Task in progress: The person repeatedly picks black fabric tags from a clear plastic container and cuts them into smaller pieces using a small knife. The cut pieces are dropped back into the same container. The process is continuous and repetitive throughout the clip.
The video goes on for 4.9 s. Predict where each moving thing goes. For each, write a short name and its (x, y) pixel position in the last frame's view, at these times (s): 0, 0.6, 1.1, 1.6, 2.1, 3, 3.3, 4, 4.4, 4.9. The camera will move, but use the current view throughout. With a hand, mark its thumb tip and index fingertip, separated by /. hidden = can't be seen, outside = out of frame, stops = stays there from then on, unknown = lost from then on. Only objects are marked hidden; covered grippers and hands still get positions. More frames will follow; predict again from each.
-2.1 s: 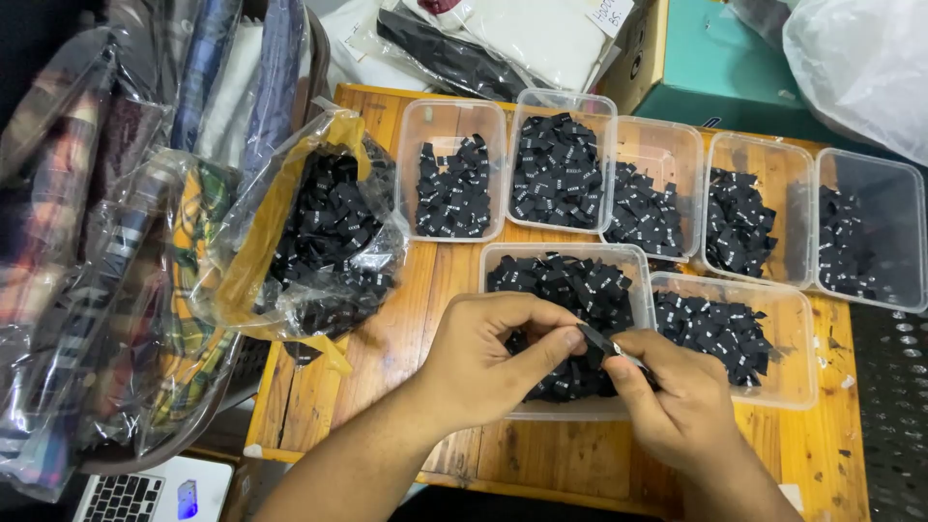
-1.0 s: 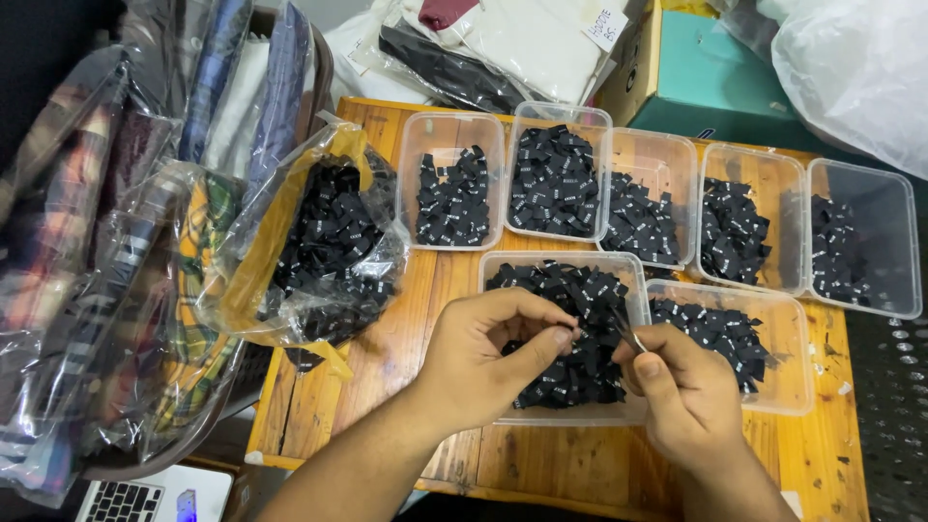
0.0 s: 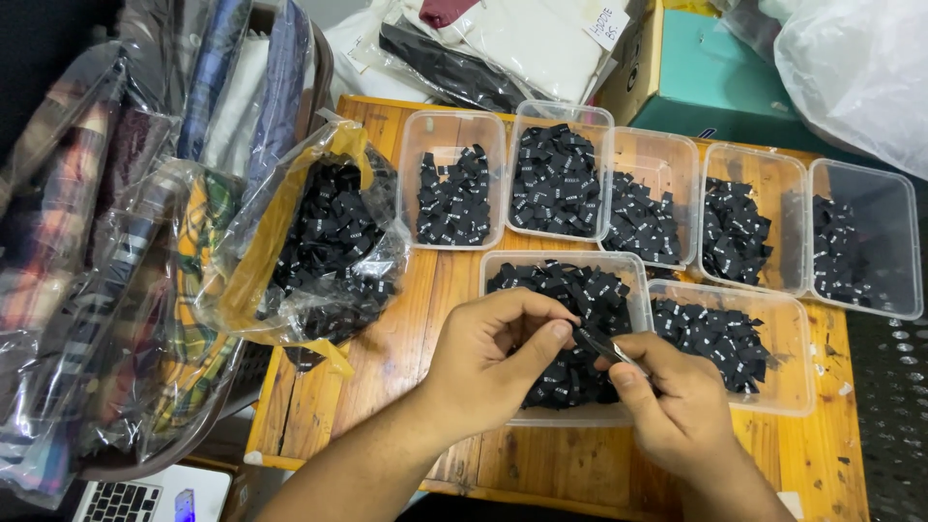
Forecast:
black thread snips: (612, 351) (611, 355) (610, 355) (610, 355) (610, 355) (648, 319) (653, 320) (663, 315) (665, 314) (667, 308)
small black fabric tag: (574, 328) (576, 336) (578, 339) (577, 338) (576, 337) (561, 307) (556, 294) hidden hidden hidden
left hand: (566, 326)/(574, 327) (573, 336)/(578, 333) (574, 338)/(579, 338) (575, 340)/(577, 343) (573, 338)/(578, 345) (545, 310)/(569, 280) (551, 313)/(558, 269) (477, 236)/(487, 212) (449, 227)/(461, 200) (501, 279)/(534, 276)
right hand: (619, 368)/(603, 365) (612, 373)/(597, 358) (610, 370)/(598, 358) (611, 371)/(605, 362) (610, 367)/(605, 361) (663, 344)/(634, 349) (668, 343)/(638, 349) (672, 339)/(643, 333) (671, 339)/(644, 328) (678, 328)/(656, 299)

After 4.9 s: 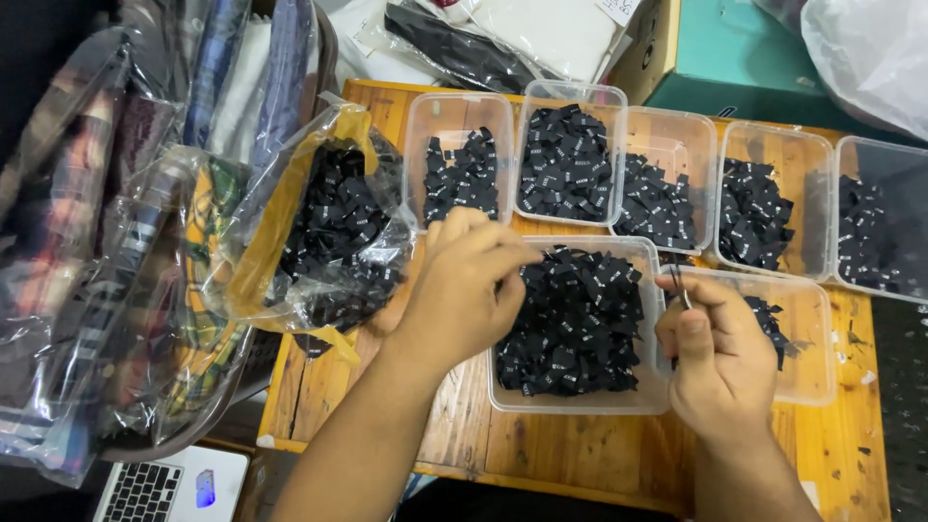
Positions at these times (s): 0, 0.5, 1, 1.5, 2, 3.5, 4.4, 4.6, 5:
black thread snips: (680, 294) (679, 294) (667, 292) (663, 290) (638, 333) (644, 339) (693, 318) (689, 326) (689, 331)
small black fabric tag: hidden hidden hidden (562, 292) (598, 320) (601, 331) (518, 236) hidden hidden
left hand: (508, 265)/(541, 262) (472, 285)/(514, 302) (546, 292)/(554, 261) (555, 290)/(567, 288) (587, 330)/(601, 314) (598, 333)/(598, 326) (495, 271)/(532, 208) (543, 358)/(614, 282) (573, 376)/(638, 304)
right hand: (691, 315)/(668, 284) (689, 319)/(677, 290) (676, 320)/(659, 290) (668, 320)/(650, 285) (620, 344)/(614, 327) (614, 349)/(611, 348) (653, 329)/(641, 317) (646, 334)/(638, 321) (643, 331)/(644, 346)

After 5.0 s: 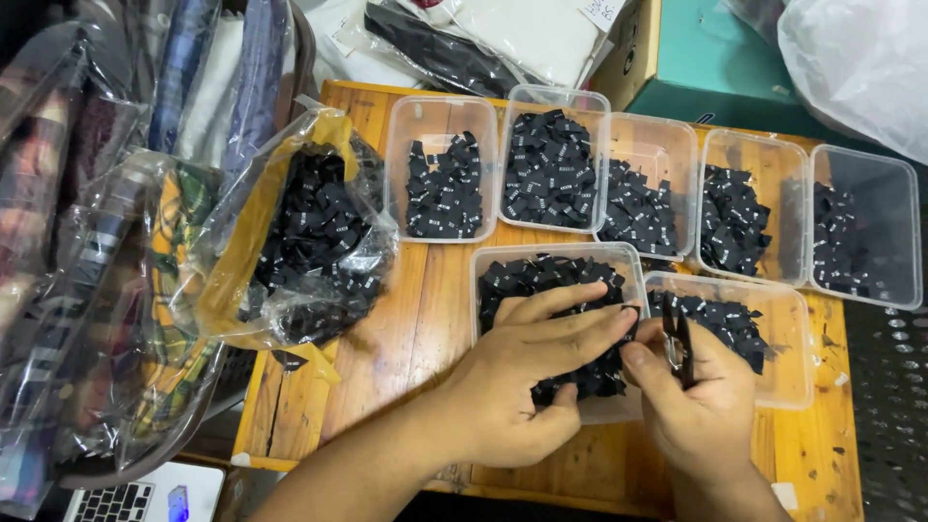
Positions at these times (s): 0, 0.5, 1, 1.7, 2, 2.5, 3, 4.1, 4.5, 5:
black thread snips: (677, 342) (634, 365) (637, 341) (601, 345) stops
small black fabric tag: (631, 325) (597, 361) (575, 333) (566, 323) (566, 323) (578, 332) stops
left hand: (562, 390)/(629, 318) (594, 366)/(599, 363) (576, 342)/(573, 328) (565, 333)/(555, 319) (562, 332)/(560, 321) (573, 342)/(551, 311) stops
right hand: (631, 342)/(632, 357) (597, 372)/(602, 371) (643, 367)/(609, 354) (616, 366)/(596, 376) (613, 362)/(599, 371) (613, 362)/(599, 369) (608, 367)/(596, 366) (621, 364)/(609, 383) (612, 369)/(595, 373) (609, 365)/(596, 364)

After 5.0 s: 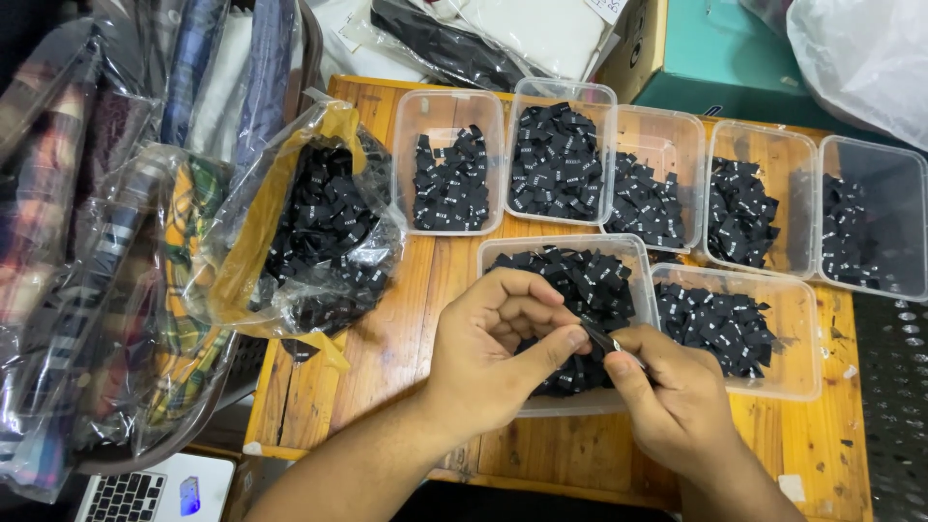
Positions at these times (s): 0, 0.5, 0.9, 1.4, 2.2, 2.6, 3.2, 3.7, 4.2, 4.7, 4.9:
black thread snips: (609, 342) (607, 340) (606, 341) (606, 341) (633, 318) (725, 305) hidden hidden (730, 316) (724, 305) (721, 309)
left hand: (582, 336)/(560, 305) (575, 329)/(554, 296) (577, 331)/(550, 302) (576, 331)/(550, 305) (573, 325)/(567, 297) (538, 290)/(538, 285) (568, 337)/(591, 349) (596, 331)/(595, 343) (620, 322)/(621, 313) (609, 313)/(610, 310) (617, 328)/(624, 297)
right hand: (615, 356)/(602, 356) (620, 353)/(610, 375) (618, 355)/(607, 374) (617, 357)/(604, 370) (645, 332)/(619, 351) (663, 325)/(707, 327) outside outside (634, 336)/(695, 323) (631, 339)/(687, 324) (626, 337)/(683, 327)

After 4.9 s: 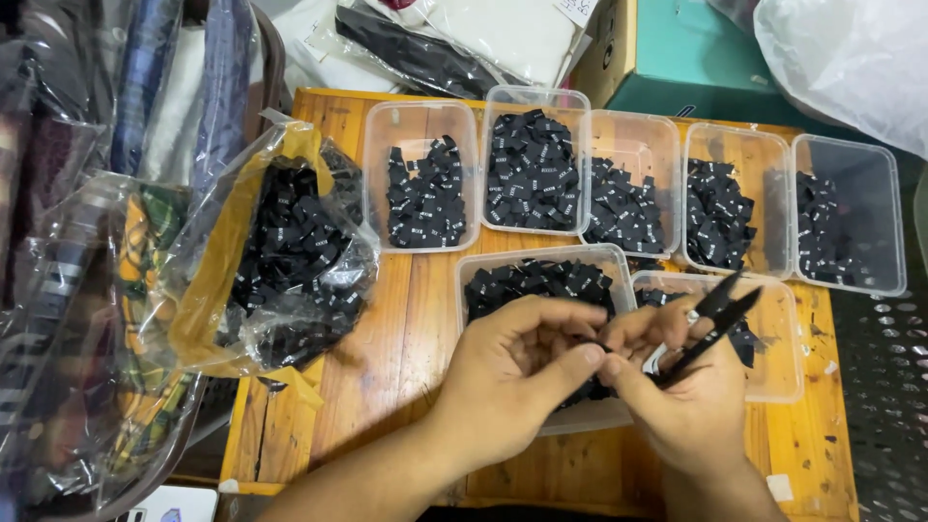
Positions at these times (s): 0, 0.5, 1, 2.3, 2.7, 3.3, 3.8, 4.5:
black thread snips: (703, 328) (698, 319) (622, 349) (598, 352) (594, 351) (586, 349) (654, 322) (722, 300)
small black fabric tag: (600, 348) (584, 345) (554, 319) (580, 332) (577, 331) (568, 327) (571, 321) (564, 317)
left hand: (598, 353)/(604, 321) (588, 348)/(588, 342) (565, 327)/(565, 304) (573, 340)/(576, 336) (568, 338)/(570, 335) (560, 332)/(563, 332) (566, 328)/(575, 316) (539, 314)/(575, 295)
right hand: (609, 358)/(665, 347) (671, 324)/(652, 356) (638, 371)/(601, 385) (604, 370)/(594, 391) (598, 368)/(590, 394) (590, 365)/(583, 387) (661, 341)/(636, 357) (728, 312)/(698, 304)

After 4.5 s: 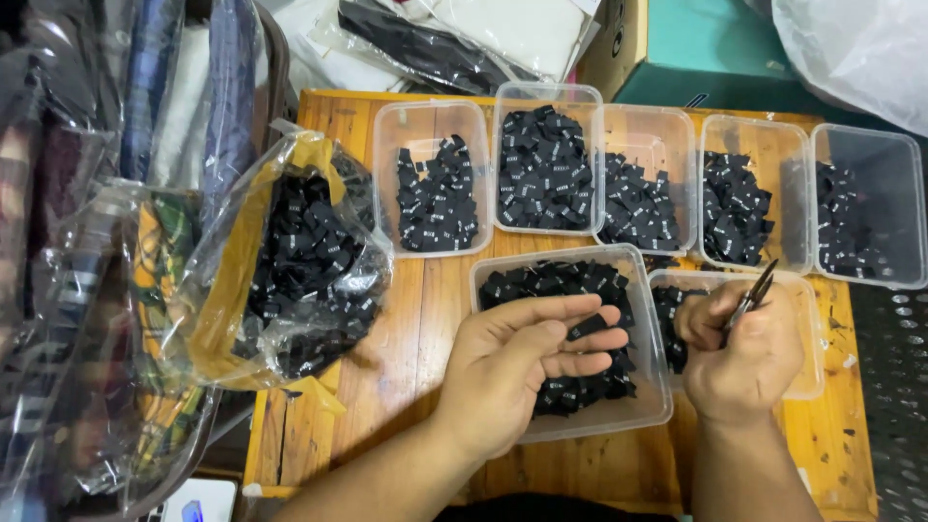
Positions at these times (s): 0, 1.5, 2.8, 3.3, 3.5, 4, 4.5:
black thread snips: (745, 306) (709, 308) (728, 287) (701, 308) (717, 334) (722, 363) (731, 283)
small black fabric tag: (586, 326) (508, 259) hidden hidden hidden hidden hidden
left hand: (561, 324)/(596, 304) (491, 275)/(495, 257) (425, 205)/(449, 189) (501, 249)/(496, 242) (533, 280)/(528, 277) (560, 337)/(571, 354) (625, 310)/(636, 303)
right hand: (753, 319)/(719, 309) (711, 331)/(673, 318) (721, 288)/(705, 287) (661, 304)/(701, 323) (689, 332)/(732, 361) (703, 340)/(738, 375) (676, 275)/(722, 311)

